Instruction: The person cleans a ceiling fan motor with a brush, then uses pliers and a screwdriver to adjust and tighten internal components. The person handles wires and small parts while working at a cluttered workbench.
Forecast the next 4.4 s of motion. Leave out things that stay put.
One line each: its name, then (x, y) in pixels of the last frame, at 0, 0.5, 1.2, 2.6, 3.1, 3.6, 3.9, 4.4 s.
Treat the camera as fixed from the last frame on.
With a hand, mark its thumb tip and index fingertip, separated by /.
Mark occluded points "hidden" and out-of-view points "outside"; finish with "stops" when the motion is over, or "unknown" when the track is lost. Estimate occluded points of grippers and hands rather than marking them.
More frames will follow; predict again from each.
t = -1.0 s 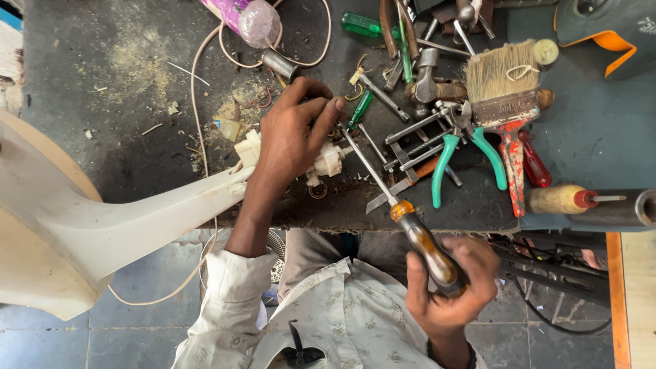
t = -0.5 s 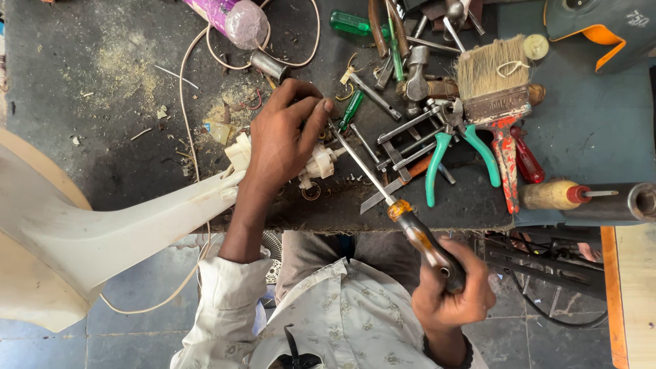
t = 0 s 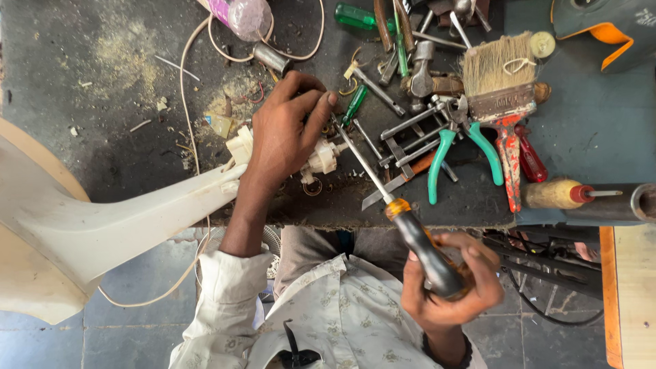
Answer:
black and orange handled screwdriver: (397, 208) (403, 202) (403, 205) (380, 105) stops
long thin metal screw: hidden hidden hidden hidden hidden (334, 127) (339, 134) (337, 168)
right hand: (420, 255)/(470, 249) (427, 254)/(468, 239) (415, 252)/(474, 238) (337, 129)/(340, 120) (333, 131)/(335, 129) (336, 132)/(342, 128) (344, 149)/(353, 145) (335, 183)/(344, 188)

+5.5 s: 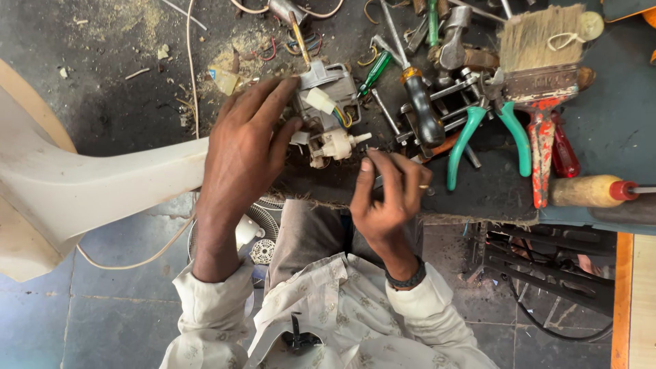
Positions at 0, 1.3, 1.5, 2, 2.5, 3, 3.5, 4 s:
black and orange handled screwdriver: (411, 76) (370, 213) (369, 213) (363, 217) (358, 212) (362, 220) (360, 220) (351, 223)
left hand: (295, 121)/(291, 79) (298, 105)/(292, 68) (299, 107)/(291, 71) (301, 111)/(291, 74) stops
right hand: (369, 162)/(374, 152) (383, 261)/(406, 243) (382, 261)/(405, 243) (376, 266)/(398, 252) (373, 263)/(393, 247) (377, 269)/(398, 254) (371, 265)/(393, 250) (347, 268)/(362, 261)

